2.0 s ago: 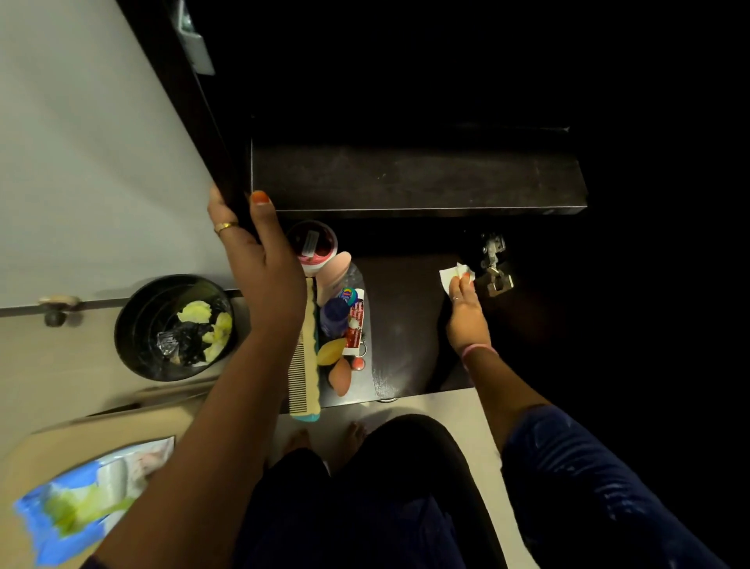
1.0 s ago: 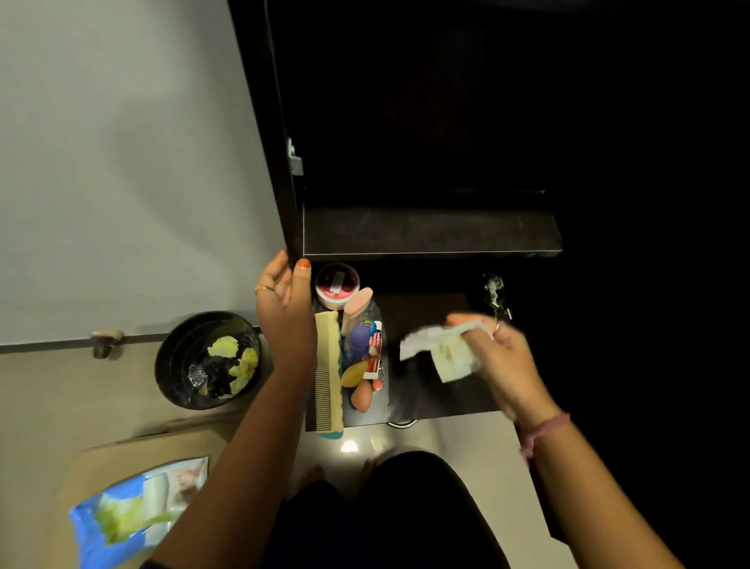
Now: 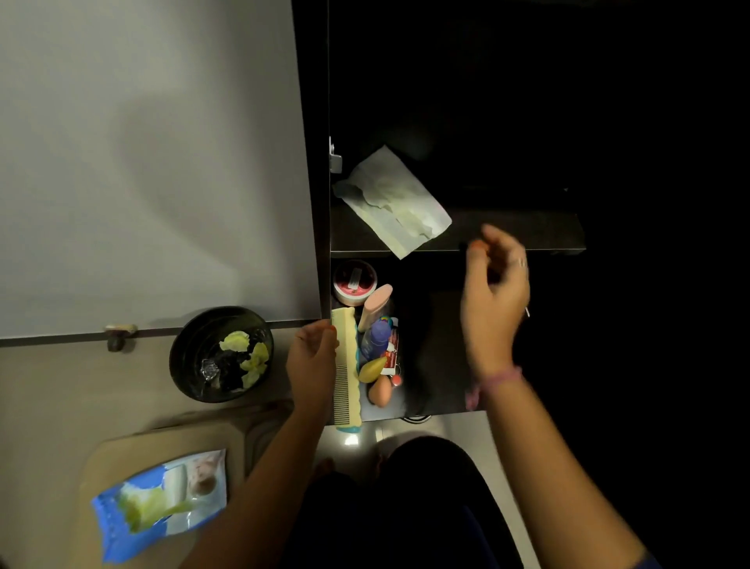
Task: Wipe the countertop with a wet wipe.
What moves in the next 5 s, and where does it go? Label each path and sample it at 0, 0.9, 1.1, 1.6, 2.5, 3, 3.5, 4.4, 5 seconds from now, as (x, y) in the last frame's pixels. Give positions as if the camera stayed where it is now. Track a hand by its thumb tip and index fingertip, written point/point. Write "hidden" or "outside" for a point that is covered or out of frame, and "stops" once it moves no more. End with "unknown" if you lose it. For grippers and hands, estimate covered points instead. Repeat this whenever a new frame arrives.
cream and blue combs: (346, 367) (345, 366) (336, 392) (485, 349) (490, 326) stops
round jar with red lid: (354, 280) (354, 280) (354, 280) (354, 280) hidden hidden hidden (472, 280) (463, 283)
left hand: (333, 329)/(329, 327) (352, 390)/(338, 386) (315, 386)/(331, 396) (359, 348)/(374, 362) unknown
right hand: (479, 249)/(485, 233) (347, 422)/(350, 416) (349, 457)/(350, 445) (492, 408)/(489, 397) (489, 376)/(500, 366) (485, 385)/(484, 372) (469, 400)/(466, 390) (478, 393)/(477, 382) (383, 317)/(381, 276)

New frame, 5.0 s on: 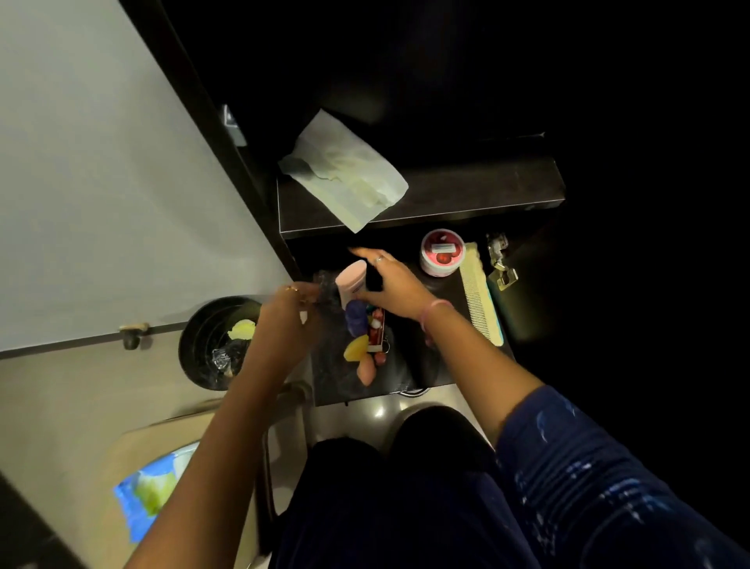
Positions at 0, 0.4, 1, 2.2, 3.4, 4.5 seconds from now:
pale pink bottle: (352, 282) (385, 267) (476, 274) stops
dark blue bottle: (356, 317) (359, 309) (426, 276) (454, 277) stops
yellow tube: (356, 347) (356, 347) (356, 347) (356, 347) (361, 354) (456, 304)
peach tube: (366, 370) (366, 370) (366, 370) (366, 370) (413, 378) (471, 313)
left hand: (316, 304)/(327, 288) (370, 320)/(367, 302) (433, 273)/(424, 252) (416, 271)/(409, 250) (359, 355)/(357, 344) (458, 311)/(453, 310)
right hand: (359, 294)/(354, 252) (382, 275)/(387, 253) (473, 278)/(484, 265) (433, 349)/(428, 329) (413, 390)/(423, 377) (469, 319)/(487, 303)

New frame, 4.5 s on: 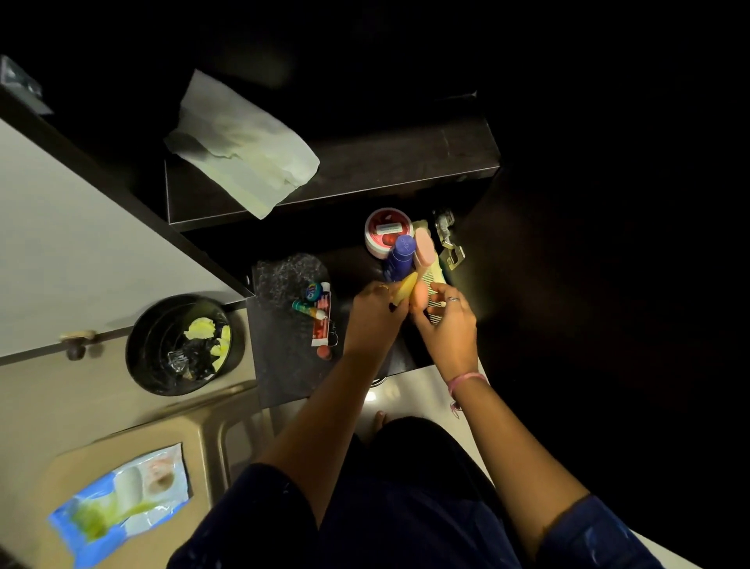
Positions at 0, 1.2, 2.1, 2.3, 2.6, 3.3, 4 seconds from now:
small orange-capped stick: (323, 352) (323, 352) (440, 327) (435, 322) (438, 325) (435, 332) (435, 332)
small green and orange tube: (308, 310) (306, 310) (318, 312) (319, 312) (320, 314) (355, 321) (410, 336)
red and white tube: (321, 318) (321, 318) (321, 318) (321, 318) (321, 318) (321, 318) (319, 293)
metal key ring: (333, 339) (333, 339) (333, 339) (333, 339) (333, 339) (371, 328) (398, 313)
left hand: (403, 296)/(399, 295) (299, 309)/(293, 308) (304, 310)/(308, 290) (308, 309)/(308, 294) (311, 308)/(309, 296) (353, 326)/(352, 320) (319, 297)/(318, 292)
right hand: (414, 304)/(434, 285) (393, 328)/(418, 303) (430, 328)/(443, 317) (427, 326)/(441, 313) (428, 331)/(445, 315) (424, 359)/(446, 337) (341, 345)/(352, 340)

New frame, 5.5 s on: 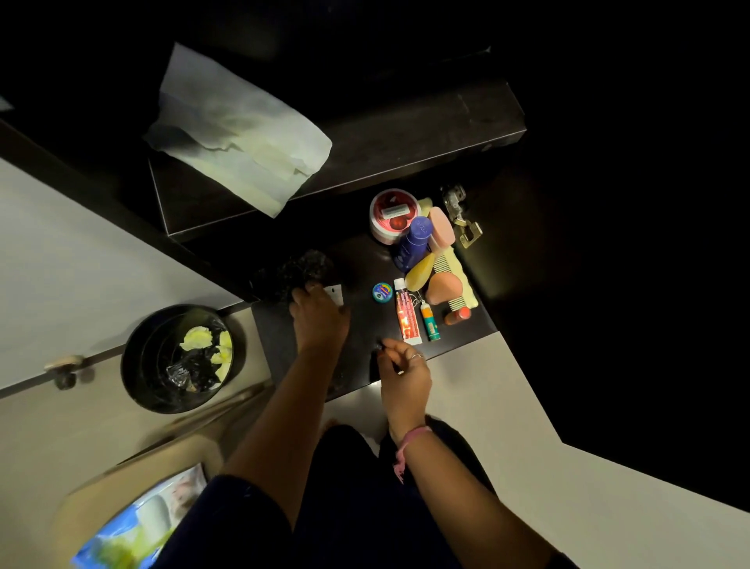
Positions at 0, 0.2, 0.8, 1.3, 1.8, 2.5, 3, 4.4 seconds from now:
white wet wipe: (238, 131) (238, 131) (238, 131) (238, 131) (238, 131) (238, 131) (238, 131) (347, 393)
small round blue balm jar: (382, 292) (382, 292) (382, 292) (378, 294) (375, 295) (387, 263) stops
white tube with teal cap: (334, 294) (334, 298) (324, 294) (372, 294) (495, 270) (453, 273) (462, 282) (468, 294)
left hand: (343, 306)/(312, 286) (344, 316)/(313, 296) (349, 314)/(317, 300) (385, 295)/(387, 294) (381, 299)/(358, 286) (390, 267)/(374, 267) (375, 294)/(369, 285) (326, 436)/(319, 441)
right hand: (384, 354)/(382, 341) (374, 352)/(368, 339) (380, 360)/(371, 349) (389, 328)/(395, 308) (509, 282)/(514, 280) (479, 280)/(469, 282) (481, 284)/(482, 279) (347, 386)/(338, 375)

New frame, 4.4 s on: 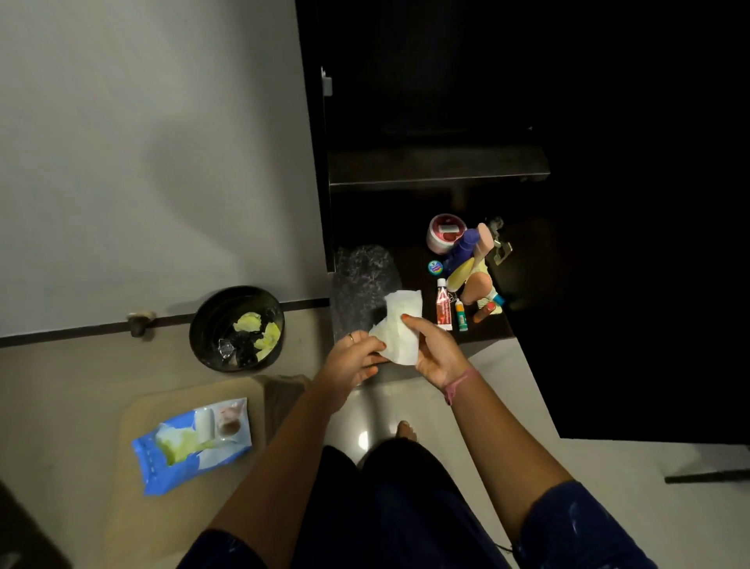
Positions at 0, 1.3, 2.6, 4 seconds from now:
white wet wipe: (398, 327) (359, 275) (390, 280) (367, 296)
left hand: (382, 344)/(379, 342) (334, 359)/(342, 355) (335, 362)/(350, 358) (335, 364)/(357, 357)
right hand: (401, 319)/(392, 318) (351, 293)/(339, 276) (379, 296)/(375, 276) (354, 316)/(356, 290)

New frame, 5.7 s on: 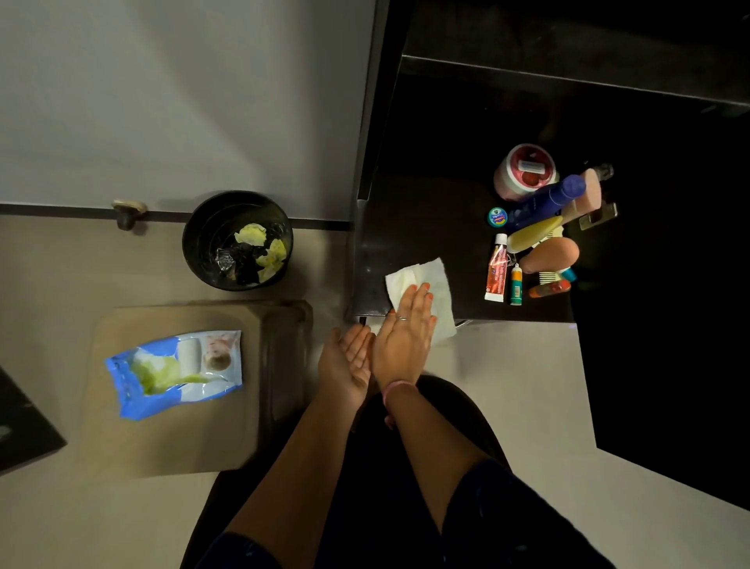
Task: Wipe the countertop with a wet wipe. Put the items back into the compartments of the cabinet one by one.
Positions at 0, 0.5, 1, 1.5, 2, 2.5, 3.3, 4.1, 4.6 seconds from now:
white wet wipe: (421, 297) (353, 292) (323, 320) (319, 314) (288, 305) (261, 249) (260, 242) stops
left hand: (341, 328)/(365, 325) (326, 336)/(347, 330) (265, 310)/(327, 316) (241, 305)/(283, 299) (207, 283)/(228, 287) (188, 224)/(183, 220) (189, 280)/(193, 268) (407, 303)/(420, 298) (556, 250)/(529, 230)
right hand: (394, 314)/(415, 286) (332, 326)/(336, 292) (330, 311)/(313, 314) (287, 312)/(277, 305) (256, 303)/(251, 290) (241, 230)/(245, 209) (301, 294)/(299, 286) (520, 305)/(516, 298) (555, 250)/(565, 238)

